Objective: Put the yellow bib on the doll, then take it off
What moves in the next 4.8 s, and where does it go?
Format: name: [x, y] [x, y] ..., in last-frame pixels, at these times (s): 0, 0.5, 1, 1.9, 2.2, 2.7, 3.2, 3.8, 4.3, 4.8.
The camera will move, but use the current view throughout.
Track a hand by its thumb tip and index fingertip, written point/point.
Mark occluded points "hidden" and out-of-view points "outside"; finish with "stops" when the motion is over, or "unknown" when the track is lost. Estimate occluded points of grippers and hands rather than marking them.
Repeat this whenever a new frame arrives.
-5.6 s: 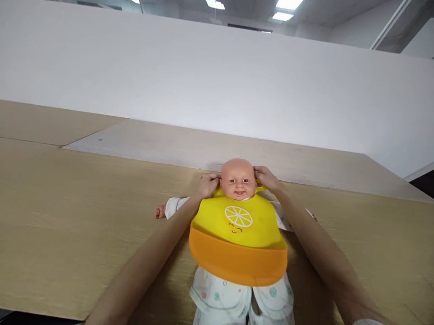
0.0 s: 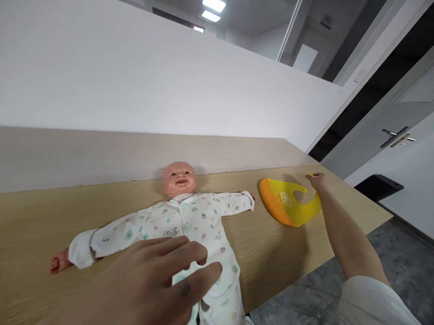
right hand: [305, 176]/[312, 176] [301, 184]/[317, 186] [311, 181]/[316, 184] [231, 186]/[230, 188] [225, 196]/[224, 194] [219, 199]/[220, 195] [226, 200]/[230, 203] [225, 200]/[229, 204] [227, 207]/[229, 198] [232, 209]/[226, 198]

